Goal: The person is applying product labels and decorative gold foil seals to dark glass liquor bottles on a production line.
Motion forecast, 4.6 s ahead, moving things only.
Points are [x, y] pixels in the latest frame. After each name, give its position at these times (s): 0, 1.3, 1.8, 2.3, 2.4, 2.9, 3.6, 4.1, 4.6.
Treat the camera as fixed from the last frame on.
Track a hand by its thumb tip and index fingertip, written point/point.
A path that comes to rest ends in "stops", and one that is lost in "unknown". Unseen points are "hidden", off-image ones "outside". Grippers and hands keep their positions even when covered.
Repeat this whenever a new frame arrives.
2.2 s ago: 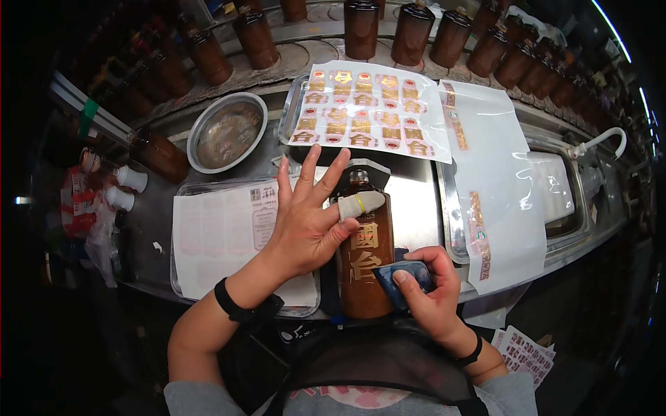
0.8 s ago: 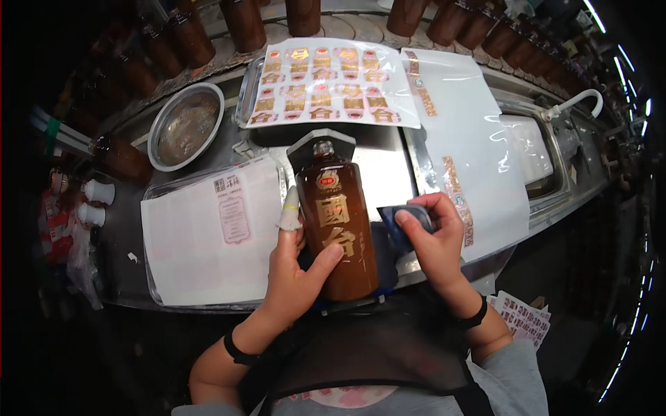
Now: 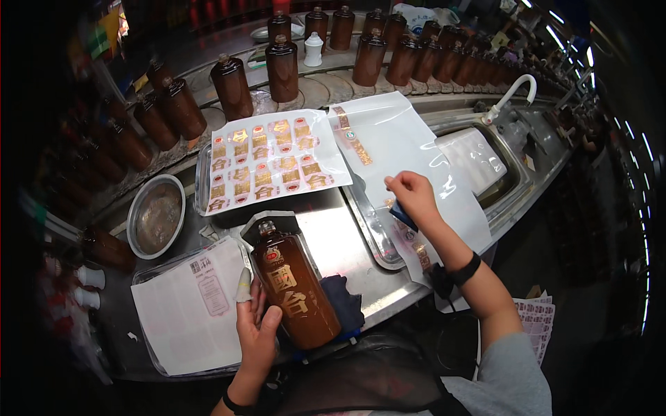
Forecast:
brown glass bottle with gold characters: [295, 286] [294, 298] stops
blue squeegee card: [404, 215] [409, 193] [433, 230] [399, 291] [392, 302] [359, 348] [349, 337] hidden hidden
gold decal strip with green round seal: [351, 135] [368, 163] [382, 208] [282, 357] [292, 355] [301, 342] stops
left hand: [277, 310]/[254, 280] [255, 318]/[233, 286] [218, 339]/[220, 321] [212, 362]/[233, 338] [249, 365]/[240, 342] [262, 353]/[246, 329] [248, 343]/[230, 320] [282, 353]/[242, 311] [281, 352]/[245, 312]
right hand: [389, 179]/[390, 189] [393, 183]/[399, 180] [395, 199]/[396, 199] [316, 352]/[313, 351] [327, 349]/[325, 347] [331, 327]/[333, 324] [326, 316]/[325, 303] [305, 346]/[309, 313] [303, 346]/[307, 313]

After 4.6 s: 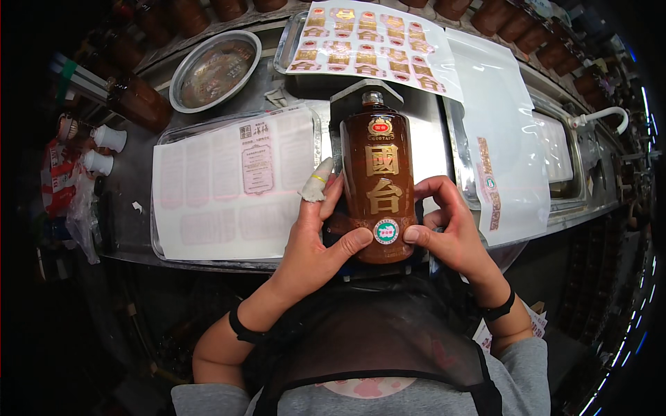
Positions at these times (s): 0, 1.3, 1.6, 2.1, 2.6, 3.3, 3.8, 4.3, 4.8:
right hand: [404, 234]/[416, 192] [413, 222]/[419, 189] [410, 222]/[417, 190] [410, 226]/[418, 195] [402, 226]/[413, 194] [407, 225]/[416, 190] [411, 242]/[420, 197] [406, 234]/[411, 196] [406, 234]/[413, 199]

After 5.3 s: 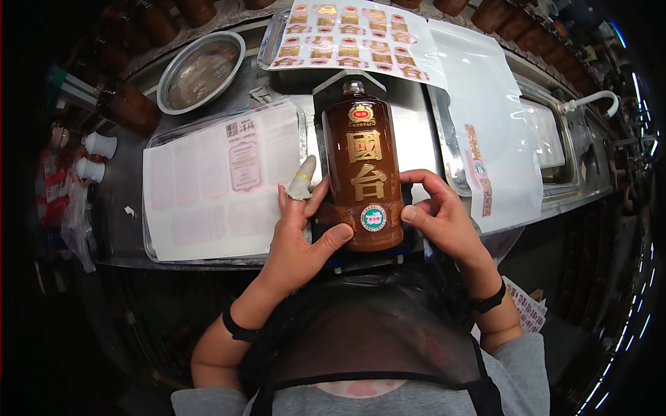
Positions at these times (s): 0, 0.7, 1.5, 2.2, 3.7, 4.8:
brown glass bottle with gold characters: [362, 168] [363, 169] [363, 167] [355, 169] [342, 178] [339, 174]
blue squeegee card: hidden hidden hidden [395, 228] [418, 261] [409, 235]
gold decal strip with green round seal: [373, 217] [372, 218] [373, 216] [364, 216] [359, 233] [354, 224]
left hand: [352, 231]/[310, 165] [354, 231]/[311, 166] [365, 228]/[314, 160] [360, 237]/[308, 163] [363, 278]/[366, 253] [341, 270]/[338, 229]
right hand: [399, 213]/[400, 182] [397, 215]/[398, 184] [395, 211]/[398, 181] [395, 224]/[400, 194] [420, 252]/[430, 238] [409, 221]/[419, 206]

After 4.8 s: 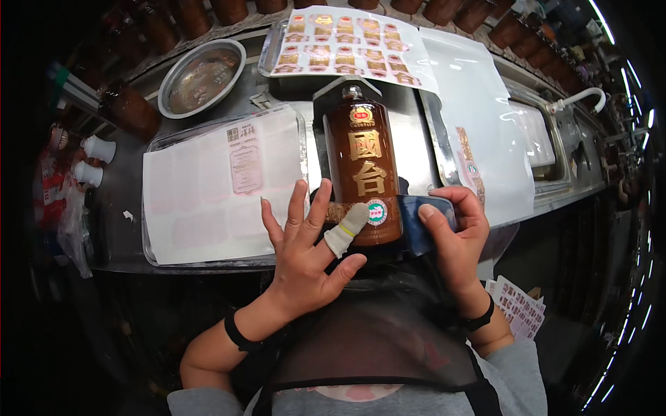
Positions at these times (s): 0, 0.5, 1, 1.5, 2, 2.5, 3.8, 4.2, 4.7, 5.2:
brown glass bottle with gold characters: [361, 166] [383, 168] [383, 162] [381, 162] [367, 168] [358, 172] [360, 168] [379, 162] stops
blue squeegee card: [425, 222] [432, 253] [429, 290] [440, 212] [401, 245] [388, 252] [382, 233] [390, 261] [442, 204] [413, 253]
gold decal strip with green round seal: [375, 212] [392, 213] [402, 206] [391, 206] [375, 215] [369, 217] [373, 210] [388, 206] [397, 203] [389, 209]
left hand: [362, 257]/[359, 218] [383, 238]/[352, 157] [395, 239]/[384, 166] [383, 206]/[340, 155] [363, 216]/[328, 162] [344, 219]/[319, 168] [350, 203]/[322, 162] [374, 209]/[336, 155] [385, 230]/[381, 195] [380, 203]/[344, 157]
right hand: [425, 208]/[432, 195] [432, 243]/[428, 200] [429, 296]/[404, 282] [434, 211]/[450, 189] [396, 245]/[400, 231] [386, 252]/[380, 236] [370, 266]/[358, 257] [401, 259]/[398, 246] [445, 191]/[448, 182] [395, 209]/[416, 187]

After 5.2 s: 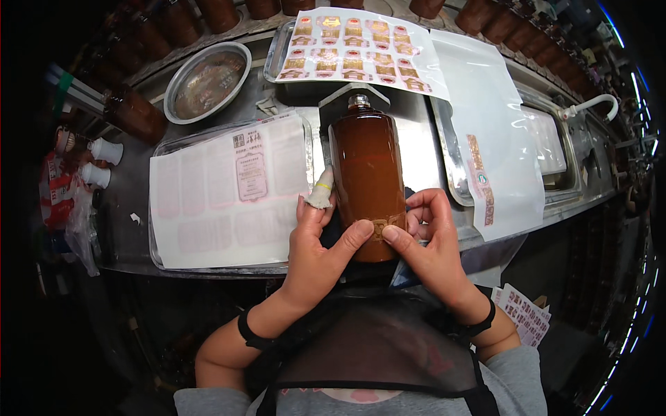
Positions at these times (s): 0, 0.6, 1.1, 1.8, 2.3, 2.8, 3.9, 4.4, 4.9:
brown glass bottle with gold characters: [368, 179] [368, 175] [364, 178] [354, 193] [355, 190] [366, 188] [389, 161] [384, 166] [382, 175]
blue squeegee card: [404, 272] [404, 269] [401, 271] [364, 268] [385, 282] [435, 260] [444, 255] [446, 257] [426, 229]
gold decal strip with green round seal: [379, 228] [377, 223] [372, 226] [367, 239] [362, 238] [386, 230] [404, 207] [392, 215] [368, 224]
left hand: [368, 223]/[332, 172] [370, 228]/[331, 170] [357, 225]/[328, 175] [345, 274]/[336, 232] [345, 270]/[324, 206] [378, 254]/[339, 184] [396, 211]/[351, 154] [390, 241]/[331, 165] [381, 249]/[344, 176]
right hand: [385, 228]/[410, 202] [382, 228]/[409, 200] [384, 227]/[407, 200] [365, 274]/[359, 263] [390, 277]/[385, 272] [429, 263]/[440, 243] [416, 209]/[418, 197] [418, 209]/[416, 202] [416, 229]/[428, 202]

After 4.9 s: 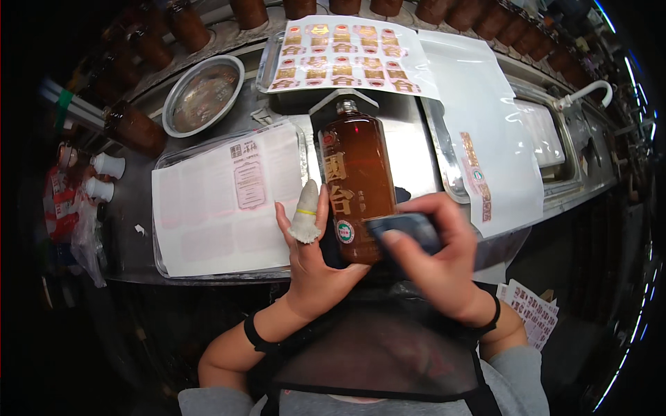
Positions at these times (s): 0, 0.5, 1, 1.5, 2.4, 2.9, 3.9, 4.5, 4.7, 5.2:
brown glass bottle with gold characters: [359, 183] [357, 178] [357, 174] [363, 178] [337, 196] [333, 205] [335, 205] [344, 191] [337, 193] [326, 198]
blue squeegee card: [402, 233] [423, 228] [425, 219] [430, 219] [385, 267] [365, 298] [364, 294] [386, 261] [399, 246] [364, 295]
gold decal strip with green round seal: [347, 231] [361, 224] [366, 219] [368, 223] [331, 243] [328, 252] [346, 252] [363, 236] [356, 237] [337, 246]
left hand: [366, 254]/[321, 187] [364, 250]/[322, 188] [364, 246]/[318, 180] [370, 247]/[330, 185] [324, 265]/[338, 246] [331, 269]/[310, 218] [325, 284]/[298, 244] [339, 261]/[350, 224] [332, 263]/[338, 226] [329, 266]/[321, 204]
right hand: [392, 233]/[402, 206] [422, 214]/[431, 201] [420, 212]/[430, 197] [422, 212]/[433, 199] [382, 271]/[387, 267] [372, 302]/[363, 301] [374, 303]/[362, 300] [388, 272]/[387, 265] [387, 259]/[389, 250] [375, 287]/[372, 283]

